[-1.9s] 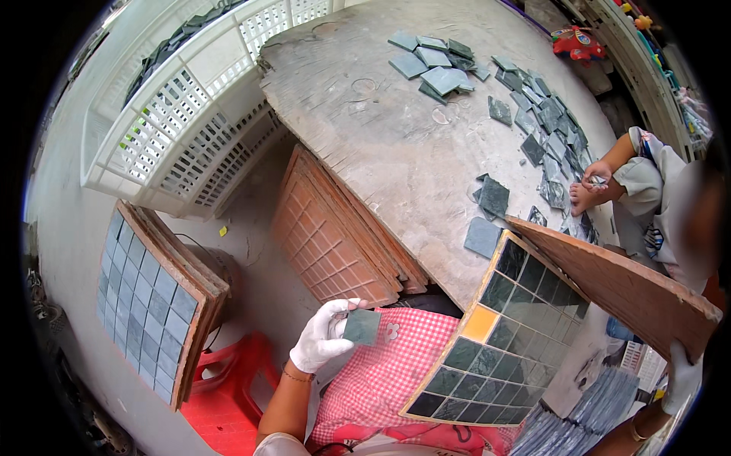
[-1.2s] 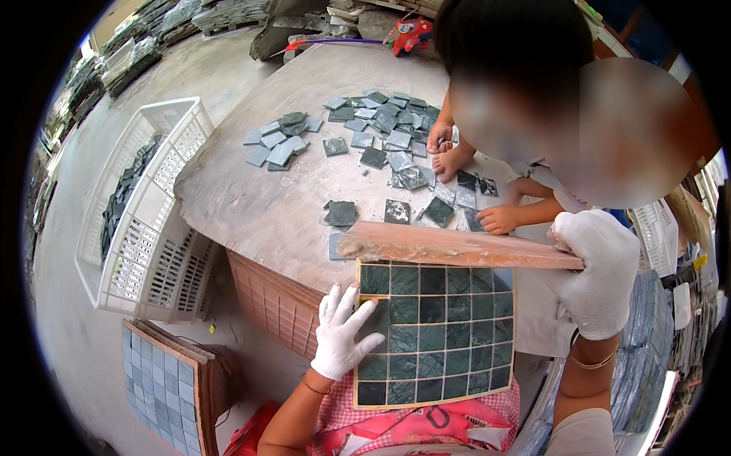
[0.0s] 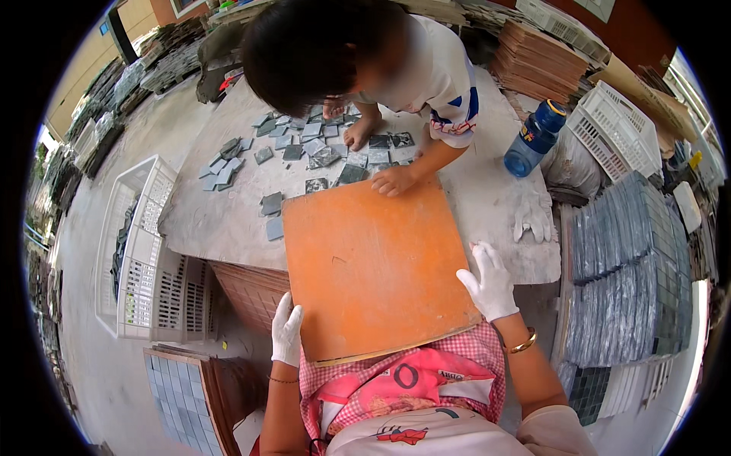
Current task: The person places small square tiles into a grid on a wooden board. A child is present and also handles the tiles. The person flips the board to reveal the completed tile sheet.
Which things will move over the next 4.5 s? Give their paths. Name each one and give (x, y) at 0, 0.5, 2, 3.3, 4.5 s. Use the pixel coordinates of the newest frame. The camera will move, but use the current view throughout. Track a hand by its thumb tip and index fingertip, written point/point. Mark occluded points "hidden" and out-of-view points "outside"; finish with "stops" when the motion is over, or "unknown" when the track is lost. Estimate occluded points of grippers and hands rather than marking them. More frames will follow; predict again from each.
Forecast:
yellow grid mould: (377, 357) hidden hidden (383, 294) (382, 296)
orange-brown backing board: (377, 268) (376, 272) (371, 291) (391, 377) (390, 373)
left hand: (302, 308)/(297, 290) (309, 320)/(301, 300) (288, 320)/(290, 299) (317, 243)/(316, 225) (214, 289)/(230, 267)
right hand: (455, 276)/(468, 250) (456, 299)/(471, 268) (467, 310)/(462, 291) (431, 227)/(428, 215) (526, 235)/(498, 227)

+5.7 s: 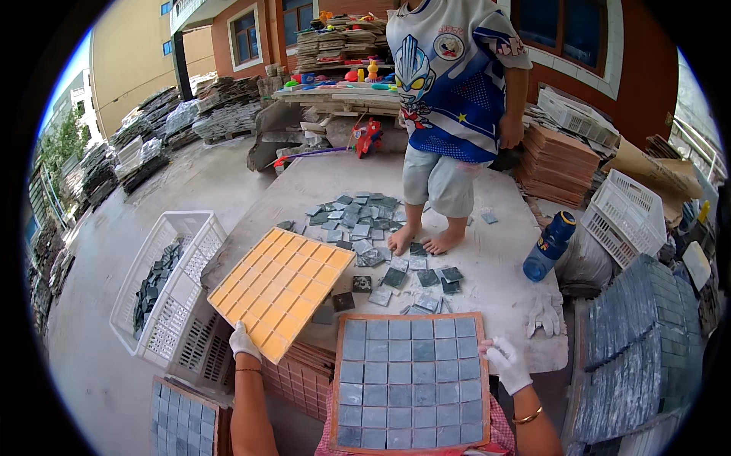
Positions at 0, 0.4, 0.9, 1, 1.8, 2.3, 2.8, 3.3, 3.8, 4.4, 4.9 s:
yellow grid mould: (281, 290) (292, 281) stops
left hand: (239, 318)/(249, 316) (257, 314)/(261, 325) (425, 346)/(413, 309) (432, 345)/(418, 308) (444, 375)/(427, 339) (477, 395)/(474, 358) (398, 342)/(371, 312) (381, 348)/(358, 319) (373, 343)/(348, 312) (392, 352)/(376, 317) (387, 359)/(376, 327)
right hand: (491, 350)/(486, 344) (462, 350)/(474, 322) (481, 329)/(497, 302) (472, 337)/(487, 310) (504, 324)/(495, 317) (510, 319)/(497, 315) (501, 322)/(490, 319) (497, 323)/(488, 322) (491, 322)/(484, 322) stops

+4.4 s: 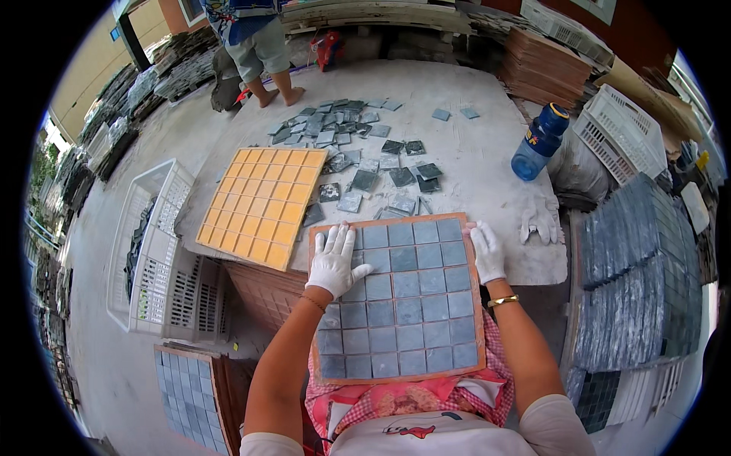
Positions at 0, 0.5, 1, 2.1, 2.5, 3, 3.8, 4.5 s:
left hand: (372, 267)/(351, 230) (367, 276)/(351, 241) (411, 300)/(392, 259) (370, 314)/(335, 279) (417, 360)/(396, 313) (479, 368)/(481, 323) (371, 361)/(343, 324) (344, 325)/(317, 306)
right hand: (475, 228)/(469, 226) (479, 230)/(471, 228) (473, 231)/(468, 228) (474, 224)/(468, 224) (473, 226)/(467, 225) (474, 227)/(467, 225) (437, 281)/(443, 255) (483, 324)/(487, 312)

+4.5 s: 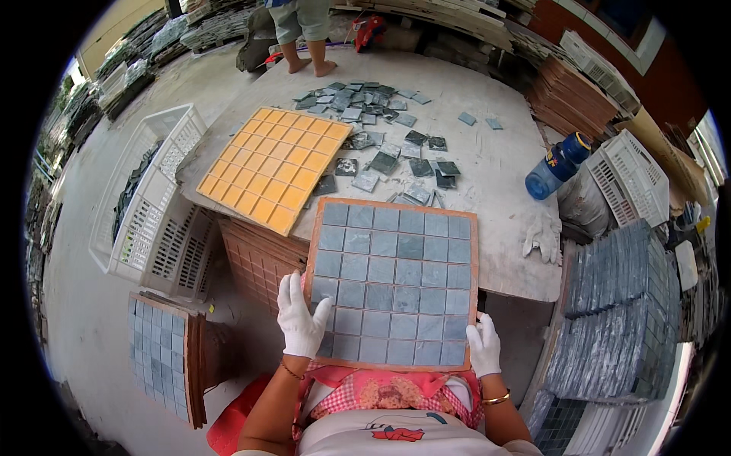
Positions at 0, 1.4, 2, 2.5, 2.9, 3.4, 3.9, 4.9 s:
yellow grid mould: (274, 168) (274, 168) (274, 168) (274, 168) (275, 165) (268, 148) (290, 246) (283, 261)
orange-brown backing board: (394, 285) (171, 363) (167, 353) (154, 335) stops
left hand: (336, 302)/(313, 278) (188, 413)/(183, 400) (162, 398)/(172, 399) (161, 357)/(160, 363) (269, 212)/(274, 222) (249, 182)/(254, 184) (264, 341)/(257, 319) (274, 349)/(279, 331)
right hand: (473, 327)/(478, 317) (382, 287)/(385, 278) (394, 303)/(401, 291) (382, 301)/(388, 292) (377, 310)/(381, 299) (383, 312)/(387, 302) (442, 300)/(436, 293) (364, 232)/(370, 210)

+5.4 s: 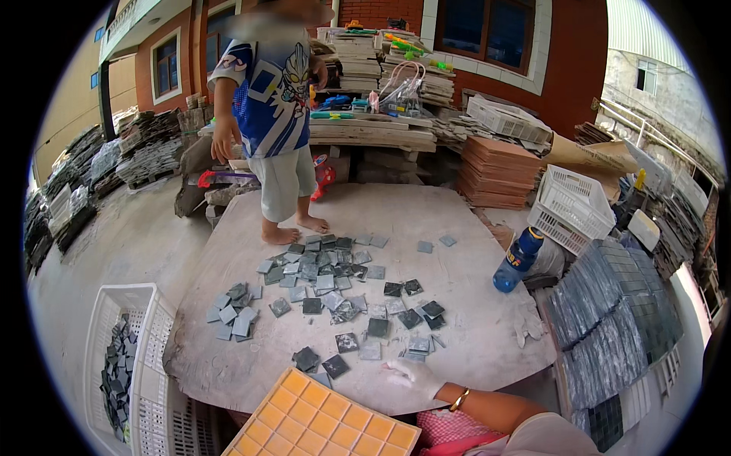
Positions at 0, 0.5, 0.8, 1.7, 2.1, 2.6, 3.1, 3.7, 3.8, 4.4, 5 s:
yellow grid mould: (318, 426) (326, 410) (305, 395) (301, 404) (333, 403) hidden hidden (367, 416) (365, 414) (344, 403) (344, 403)
blue-grey square tile: (425, 246) (425, 246) (425, 246) (396, 239) (377, 243) hidden hidden hidden hidden hidden hidden
handful of grey-green tiles: (233, 312) (233, 312) (233, 312) (233, 312) (233, 312) (233, 312) (233, 312) (233, 312) (233, 312) (240, 310) (250, 315)
left hand: (319, 453)/(315, 437) (338, 422)/(334, 408) (345, 403)/(338, 393) (341, 411)/(333, 404) (338, 424)/(331, 418) unknown
right hand: (389, 377)/(386, 366) (440, 289)/(443, 281) (449, 249)/(454, 243) (397, 252)/(401, 241) (376, 254)/(376, 241) (348, 320)/(339, 297) (354, 324)/(348, 306) (325, 352)/(323, 347) (328, 347)/(324, 345) (335, 360)/(324, 348) (308, 355)/(295, 342)

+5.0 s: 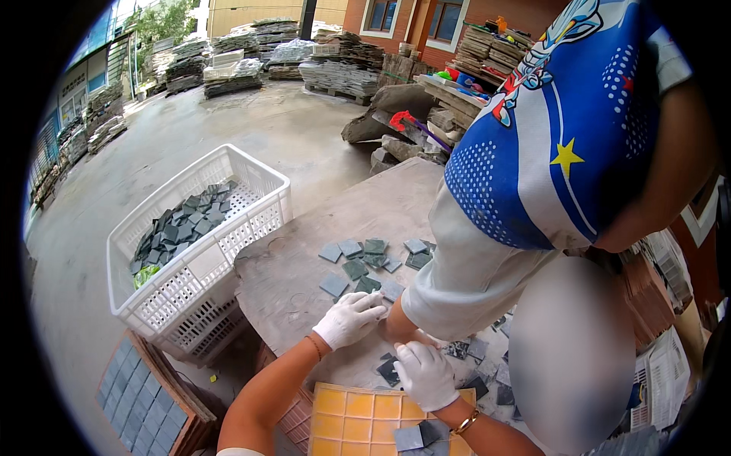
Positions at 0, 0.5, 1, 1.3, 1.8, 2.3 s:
dark green square tile: hidden hidden (369, 261) (386, 436) (386, 436) hidden
handful of grey-green tiles: (365, 282) (358, 288) (361, 305) (366, 309) (365, 308) (400, 408)
left hand: (368, 318)/(377, 302) (343, 283)/(326, 260) (340, 279)/(332, 262) (349, 282)/(339, 265) (347, 285)/(347, 279) (393, 391)/(400, 375)
right hand: (393, 362)/(394, 343) (359, 243)/(380, 230) (366, 274)/(374, 258) (371, 342)/(381, 308) (365, 309)/(382, 287) (395, 400)/(394, 377)

